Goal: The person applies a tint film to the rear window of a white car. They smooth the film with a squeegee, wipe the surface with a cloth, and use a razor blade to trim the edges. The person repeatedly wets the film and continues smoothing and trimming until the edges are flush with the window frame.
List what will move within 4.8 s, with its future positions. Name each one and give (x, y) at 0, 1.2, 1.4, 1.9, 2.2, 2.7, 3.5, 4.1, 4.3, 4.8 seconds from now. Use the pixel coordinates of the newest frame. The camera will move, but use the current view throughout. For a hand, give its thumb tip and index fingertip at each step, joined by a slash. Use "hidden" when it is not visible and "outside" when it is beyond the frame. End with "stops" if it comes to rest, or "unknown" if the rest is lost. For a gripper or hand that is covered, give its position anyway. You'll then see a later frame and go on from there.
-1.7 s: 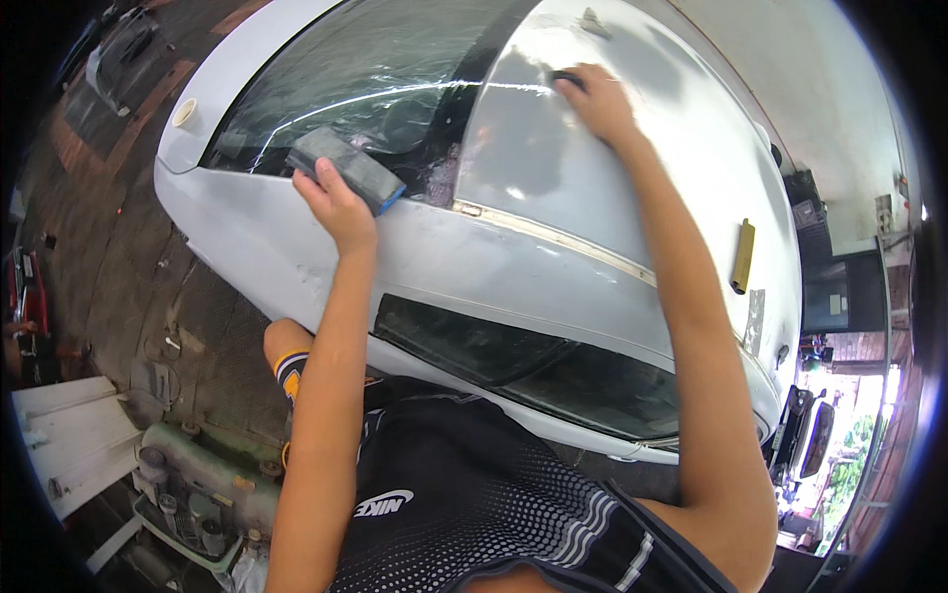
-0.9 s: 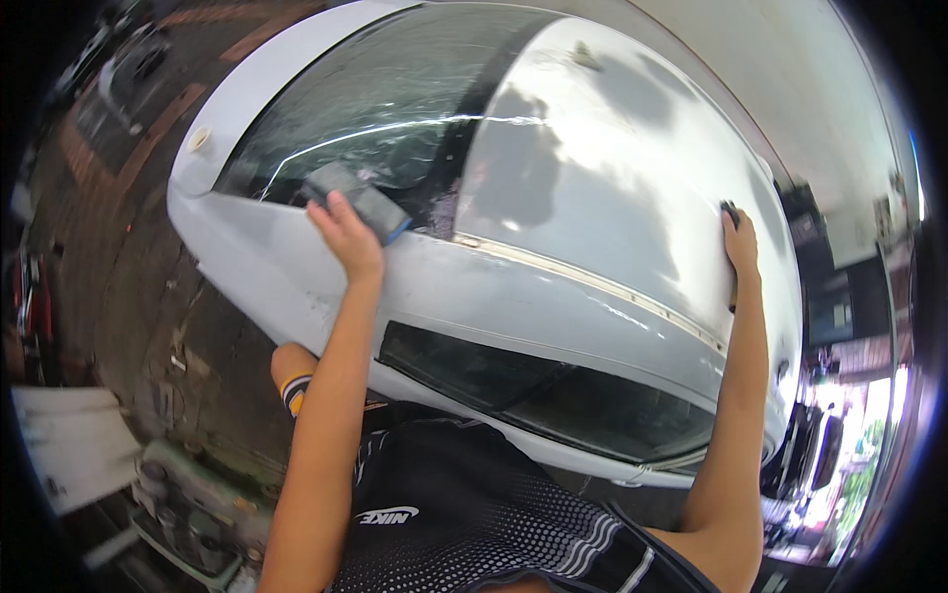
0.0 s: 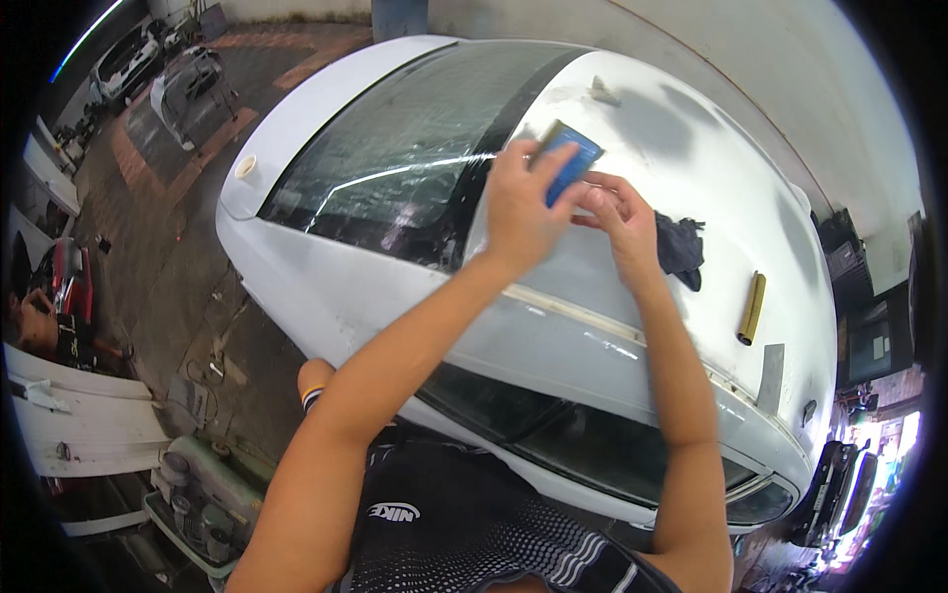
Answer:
blue sanding block: (567, 163) (650, 233) stops
grey and olive sandpaper sheet: (557, 136) (667, 161) (630, 172) (560, 178) (570, 209) (553, 216) (522, 230) (532, 215) (514, 212) (503, 228)
left hand: (573, 184)/(559, 142) (634, 251)/(621, 213) (574, 168)/(577, 167) (537, 180)/(533, 161) (523, 224)/(549, 205) (548, 223)/(540, 208) (537, 237)/(524, 223) (534, 236)/(527, 210) (528, 230)/(514, 217) (485, 228)/(481, 224)
right hand: (590, 192)/(585, 175) (688, 159)/(680, 150) (647, 167)/(643, 149) (589, 193)/(584, 179) (614, 186)/(590, 174) (569, 217)/(563, 208) (550, 218)/(547, 206) (538, 223)/(536, 209) (543, 215)/(543, 205) (535, 214)/(521, 204)

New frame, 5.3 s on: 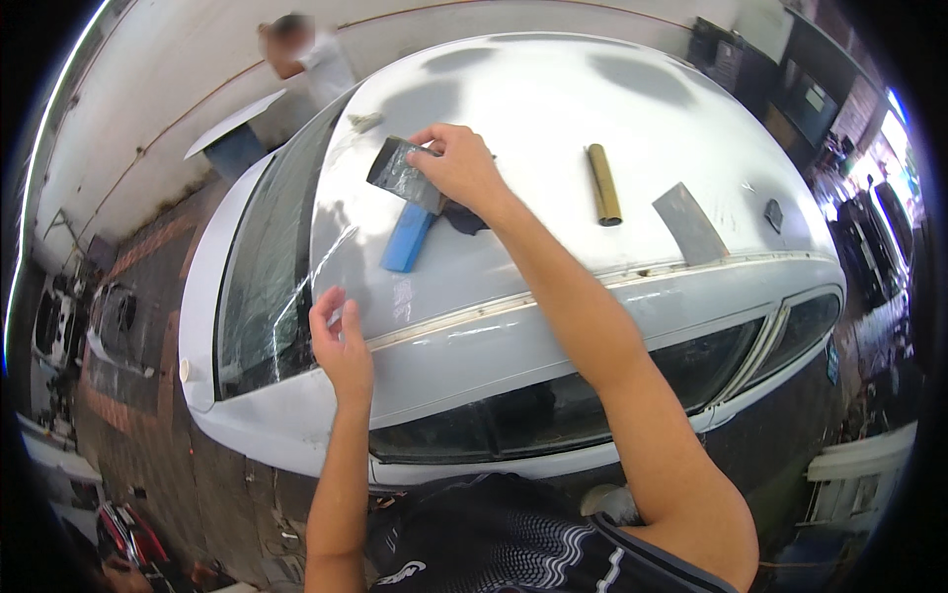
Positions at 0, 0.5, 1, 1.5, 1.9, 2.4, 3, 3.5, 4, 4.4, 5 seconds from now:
grey and olive sandpaper sheet: (406, 173) (359, 293) (343, 308) (335, 291) (332, 306) (269, 334) (304, 328) (306, 199) (308, 268) (305, 326) (303, 319)
left hand: (344, 302)/(332, 287) (319, 280)/(314, 270) (359, 326)/(330, 284) (353, 314)/(343, 299) (355, 325)/(338, 318) (290, 332)/(291, 352) (321, 335)/(310, 345) (313, 214)/(303, 218) (317, 277)/(306, 288) (321, 344)/(312, 358) (317, 340)/(308, 346)
right hand: (401, 164)/(406, 148) (345, 275)/(346, 266) (346, 269)/(336, 269) (361, 290)/(374, 284) (357, 306)/(359, 295) (358, 298)/(352, 288) (369, 315)/(369, 313) (380, 328)/(367, 325) (370, 325)/(367, 317) stops

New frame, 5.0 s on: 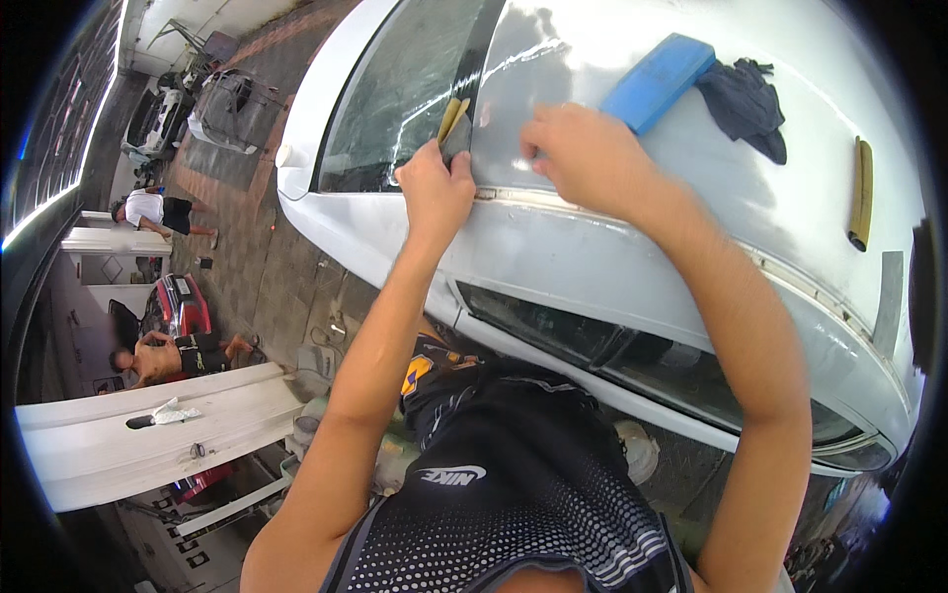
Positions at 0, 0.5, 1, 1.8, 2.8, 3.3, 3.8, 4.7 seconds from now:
grey and olive sandpaper sheet: (455, 127) (461, 123) outside (467, 147) (454, 74) outside (455, 152) (477, 28)
left hand: (464, 158)/(449, 161) (468, 147)/(455, 149) outside (476, 165)/(460, 164) (473, 92)/(452, 108) outside (470, 159)/(453, 162) (495, 40)/(483, 45)
right hand: (542, 163)/(540, 153) (555, 170)/(544, 154) (548, 182)/(537, 164) (553, 165)/(552, 153) (556, 172)/(545, 158) (542, 181)/(536, 165) (542, 167)/(545, 155) (554, 179)/(538, 163)

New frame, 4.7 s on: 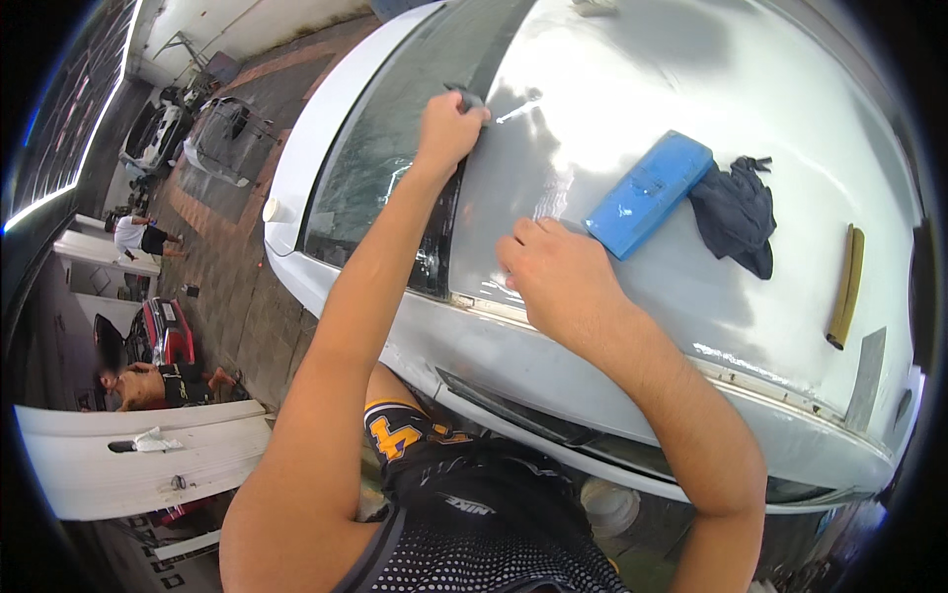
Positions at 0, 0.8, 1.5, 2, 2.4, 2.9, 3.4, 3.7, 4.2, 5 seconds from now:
grey and olive sandpaper sheet: (467, 99) (444, 131) (492, 31) (476, 169) (475, 216) (453, 153) (480, 51) (485, 29) (505, 3) (453, 231)
left hand: (484, 113)/(472, 118) (459, 150)/(445, 164) (497, 51)/(478, 50) (489, 207)/(478, 206) (479, 253)/(469, 255) (465, 165)/(447, 178) (487, 68)/(475, 83) (505, 46)/(488, 54) (521, 20)/(501, 17) (463, 263)/(448, 268)
right hand: (533, 280)/(519, 264) (525, 277)/(521, 260) (521, 282)/(515, 266) (554, 259)/(545, 246) (548, 262)/(544, 251) (522, 275)/(523, 264) (526, 278)/(523, 261) (519, 279)/(519, 267) (517, 285)/(514, 273) (532, 265)/(531, 256)

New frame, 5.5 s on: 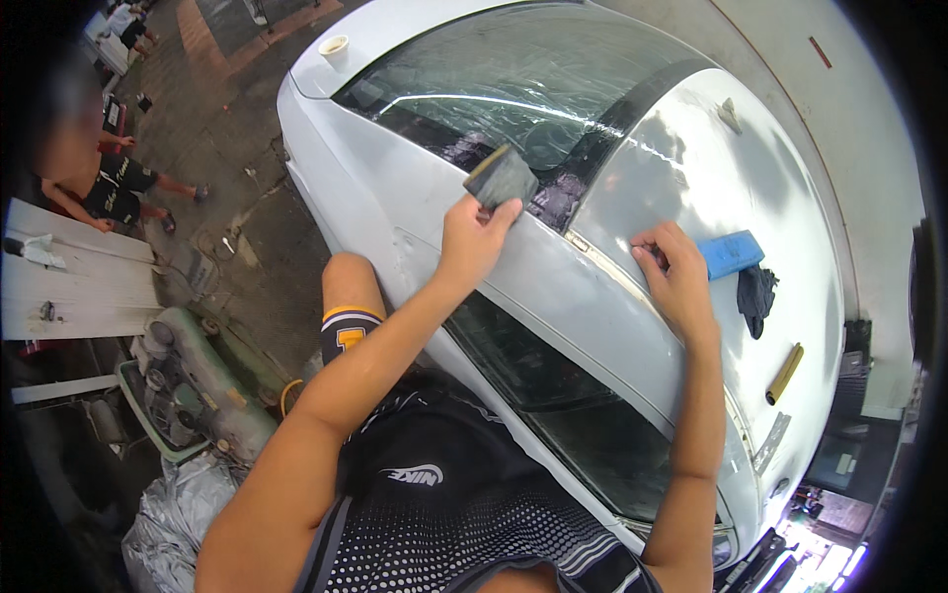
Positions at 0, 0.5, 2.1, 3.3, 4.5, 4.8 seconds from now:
blue sanding block: (727, 254) (727, 254) (727, 254) (758, 256) (775, 311) (799, 346)
grey and olive sandpaper sheet: (501, 179) (498, 204) (601, 123) (430, 147) (259, 364) (260, 367)
left hand: (520, 202)/(514, 199) (514, 222)/(513, 216) (595, 154)/(574, 153) (447, 165)/(433, 180) (269, 370)/(262, 376) (270, 372)/(264, 378)
right hand: (642, 252)/(644, 245) (644, 248)/(645, 245) (617, 258)/(623, 245) (709, 224)/(715, 222) (797, 340)/(807, 327) (808, 351)/(819, 349)

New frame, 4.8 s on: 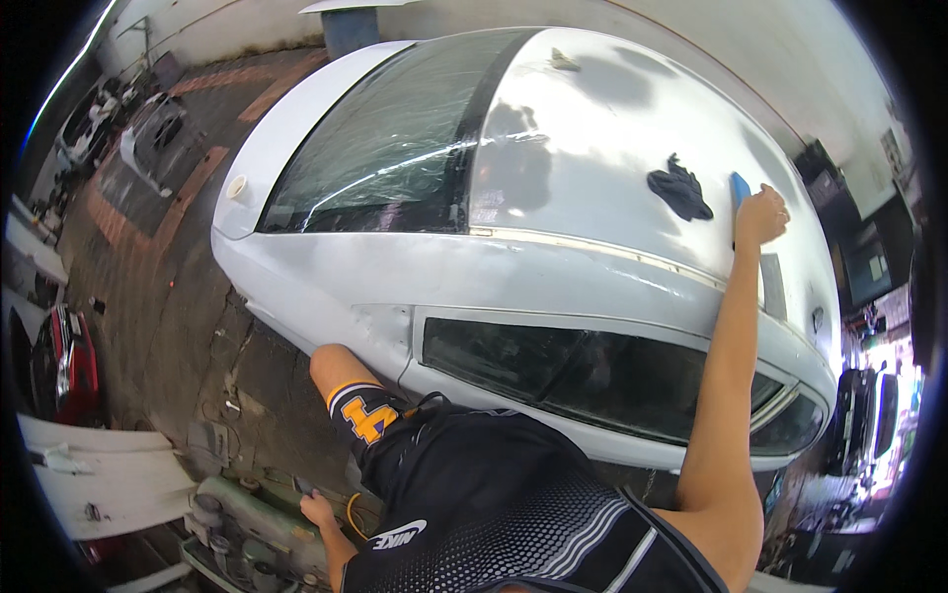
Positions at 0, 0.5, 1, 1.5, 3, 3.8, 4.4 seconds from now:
grey and olive sandpaper sheet: (304, 488) (316, 488) (329, 514) (347, 549) (347, 518) (321, 456) (303, 398)
dark cloth: (680, 190) (611, 199) (522, 188) (503, 86) (506, 180) (589, 241) (600, 240)
left hand: (314, 488)/(312, 496) (328, 492)/(327, 501) (339, 518)/(338, 528) (352, 545)/(353, 556) (356, 519)/(358, 527) (298, 480)/(290, 478) (297, 403)/(295, 389)
right hand: (752, 193)/(761, 184) (603, 206)/(600, 181) (516, 188)/(523, 184) (502, 94)/(515, 87) (543, 187)/(492, 174) (556, 239)/(565, 236) (558, 217)/(566, 222)

